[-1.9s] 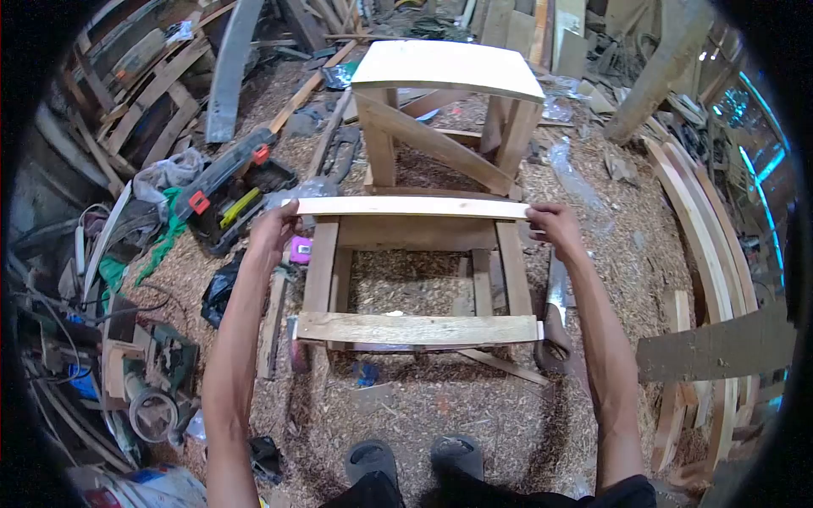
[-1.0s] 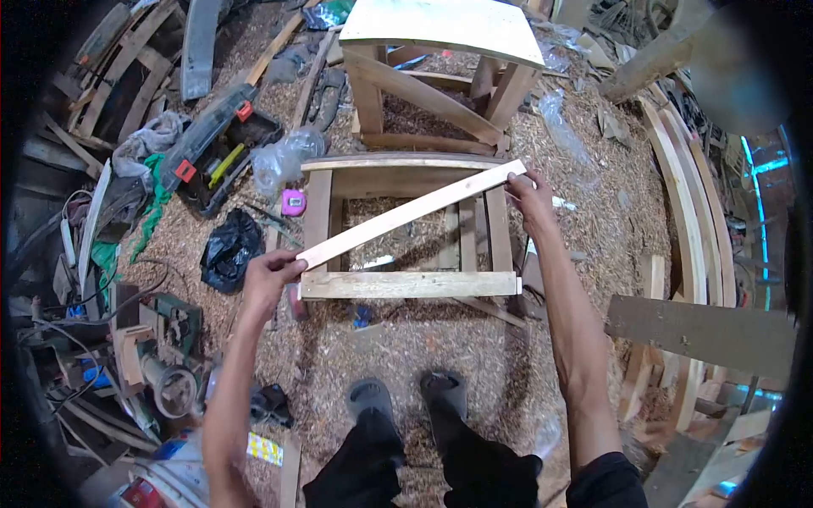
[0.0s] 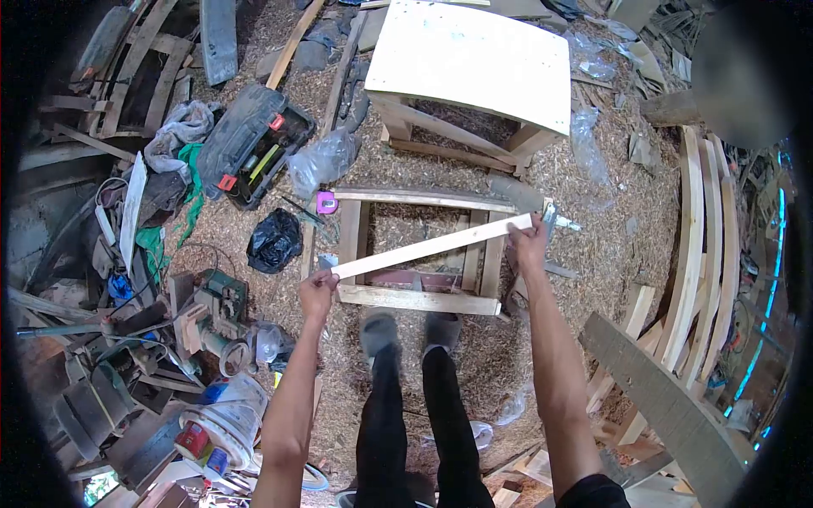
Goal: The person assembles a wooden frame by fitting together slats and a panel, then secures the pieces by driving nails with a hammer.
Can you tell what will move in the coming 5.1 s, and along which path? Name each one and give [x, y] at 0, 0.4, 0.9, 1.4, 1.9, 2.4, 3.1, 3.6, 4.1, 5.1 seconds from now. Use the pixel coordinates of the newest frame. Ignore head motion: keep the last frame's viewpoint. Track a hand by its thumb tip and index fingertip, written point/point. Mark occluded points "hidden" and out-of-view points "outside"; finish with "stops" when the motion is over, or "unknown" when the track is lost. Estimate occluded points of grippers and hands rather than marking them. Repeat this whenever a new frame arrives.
pale wooden slat: [432, 245] [420, 238] [427, 248] [425, 250] [417, 250] [414, 247] [420, 248] [416, 247] [413, 247] [419, 252]
left hand: [336, 274]/[333, 271] [325, 217]/[324, 211] [341, 208]/[340, 205] [343, 208]/[340, 204] [342, 211]/[334, 206] [336, 207]/[331, 203] [341, 207]/[335, 202] [342, 207]/[334, 201] [341, 208]/[336, 202] [284, 412]/[290, 417]
right hand: [508, 226]/[527, 215] [509, 268]/[518, 260] [512, 292]/[518, 285] [511, 295]/[517, 287] [505, 296]/[510, 287] [499, 298]/[505, 285] [503, 294]/[508, 284] [499, 293]/[503, 286] [497, 286]/[502, 283] [559, 478]/[547, 475]

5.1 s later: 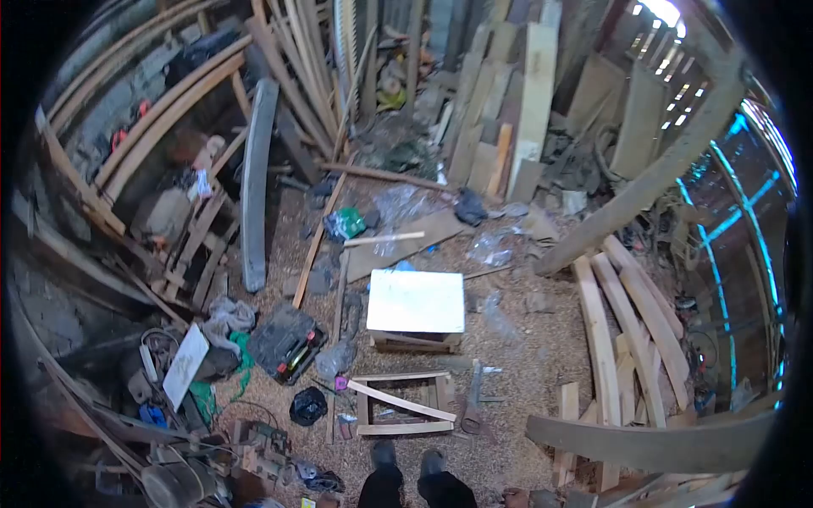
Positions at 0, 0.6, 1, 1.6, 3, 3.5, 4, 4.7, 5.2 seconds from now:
pale wooden slat: [384, 237] [384, 237] [384, 237] [384, 237] [386, 235] [395, 220] [418, 161] [485, 236] [489, 309]
left hand: [338, 488]/[342, 490] [437, 448]/[436, 444] [450, 469]/[452, 470] [487, 255]/[481, 261] [376, 238]/[375, 230] [381, 227]/[382, 222] [413, 172]/[404, 169] [488, 283]/[473, 286] [499, 424]/[488, 432]
right hand: [507, 488]/[502, 492] [565, 457]/[562, 452] [591, 397]/[590, 392] [548, 213]/[546, 206] [421, 236]/[414, 229] [428, 205]/[423, 204] [446, 142]/[439, 138] [499, 170]/[496, 168] [502, 205]/[495, 202]

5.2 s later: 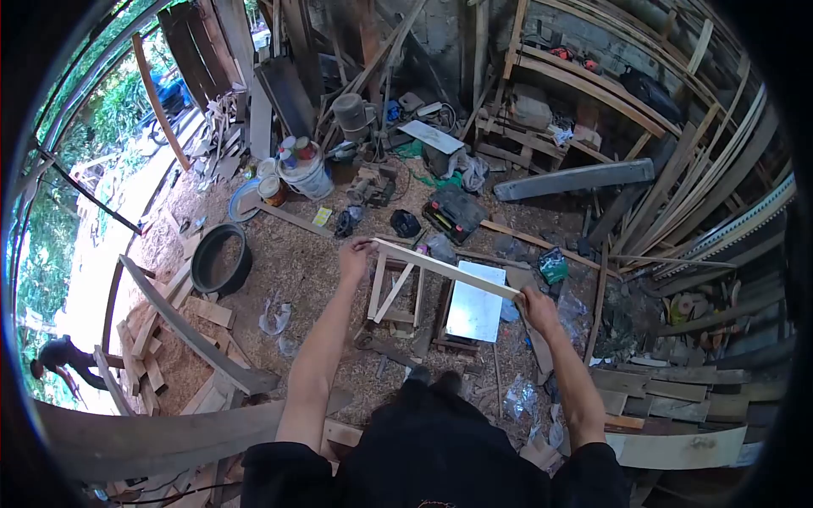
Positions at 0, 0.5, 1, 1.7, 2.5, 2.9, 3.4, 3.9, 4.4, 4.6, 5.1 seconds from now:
pale wooden slat: [446, 268] [424, 245] [371, 202] [359, 227] [361, 270] [378, 279] [380, 288] [377, 300] [406, 302] [407, 316] [390, 369]
left hand: [375, 246]/[373, 241] [361, 218]/[359, 215] [351, 164]/[352, 162] [361, 182]/[361, 181] [365, 238]/[373, 238] [384, 244]/[392, 245] [388, 248]/[393, 246] [378, 261]/[383, 262] [408, 256]/[413, 256] [420, 272]/[423, 271] [409, 340]/[418, 340]
right hand: [521, 295]/[525, 294] [495, 272]/[498, 272] [395, 249]/[402, 249] [357, 276]/[365, 280] [347, 307]/[353, 307] [364, 314]/[371, 315] [373, 325]/[377, 332] [379, 322]/[382, 324] [402, 335]/[405, 341] [391, 350]/[392, 356] [365, 391]/[364, 394]

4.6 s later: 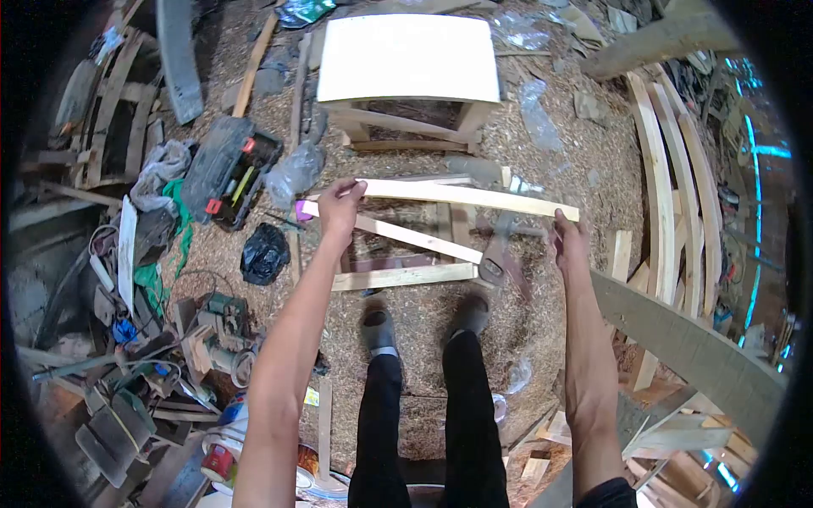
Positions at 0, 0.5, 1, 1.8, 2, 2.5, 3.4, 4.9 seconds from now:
pale wooden slat: [396, 232] [396, 232] [396, 232] [393, 231] [400, 245] [395, 251] [390, 209] [381, 188]
pale wooden slat: [469, 196] [539, 216] [535, 207] stops
left hand: [364, 183]/[358, 178] [506, 185]/[499, 169] [507, 180]/[504, 172] [317, 214]/[313, 216] [323, 238]/[325, 239] [310, 251]/[315, 249] [304, 219]/[303, 216] [307, 197]/[310, 197]
right hand: [560, 211]/[565, 208] [582, 249]/[582, 250] [559, 244]/[559, 240] [480, 249]/[480, 247] [479, 247]/[479, 246] [475, 252]/[478, 246] [479, 206]/[487, 198] [465, 176]/[470, 176]

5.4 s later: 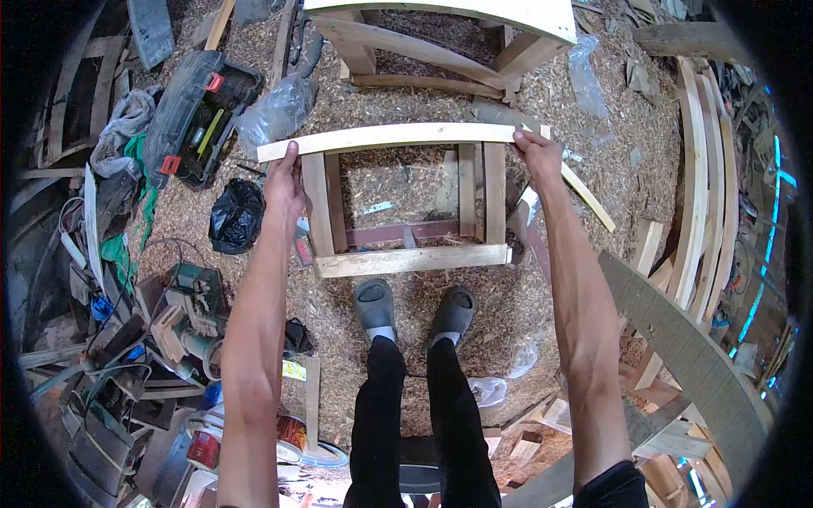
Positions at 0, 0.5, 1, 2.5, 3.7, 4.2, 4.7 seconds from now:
pale wooden slat: [391, 133] [390, 136] [386, 199] [398, 210] [405, 170] [398, 165] [396, 157]
wooden frame with white panel: [409, 201] [407, 202] [407, 230] [412, 216] [418, 220] [416, 229] [415, 222]
left hand: [291, 144]/[294, 144] [294, 143]/[310, 149] [275, 229]/[292, 216] [265, 242]/[275, 224] [279, 189]/[284, 178] [300, 172]/[307, 178] [298, 164]/[299, 169]
right hand: [513, 133]/[514, 131] [513, 136]/[508, 135] [523, 182]/[514, 172] [544, 203]/[549, 186] [544, 179]/[545, 169] [521, 163]/[521, 163] [518, 162]/[521, 154]

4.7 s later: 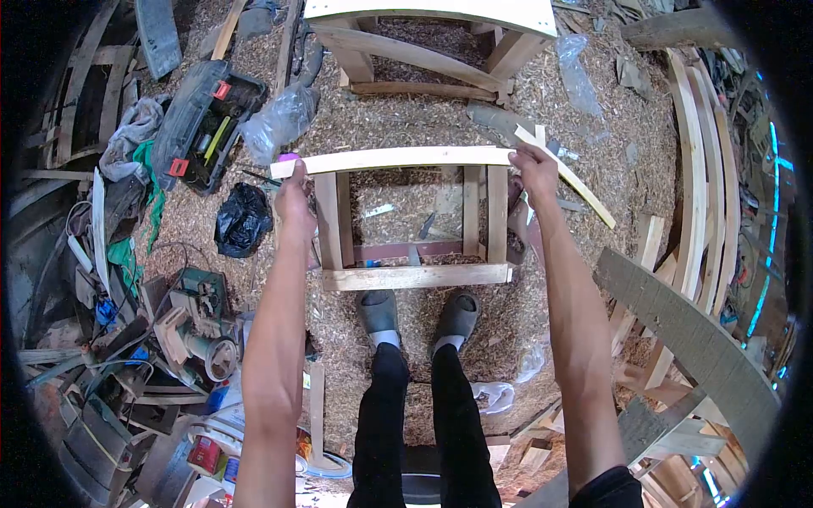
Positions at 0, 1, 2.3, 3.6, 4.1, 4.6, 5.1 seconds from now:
pale wooden slat: [394, 156] [396, 158] [415, 324] [415, 175] stops
wooden frame with white panel: [414, 220] [415, 219] [437, 304] [427, 239] stops
left hand: [301, 165]/[302, 170] [369, 161]/[368, 151] [384, 335]/[392, 308] [382, 184]/[393, 167] [383, 185]/[389, 170] [381, 185]/[390, 166] [366, 185]/[375, 167]
right hand: [511, 157]/[515, 150] [498, 155]/[496, 151] [523, 319]/[536, 297] [523, 183]/[526, 182] stops

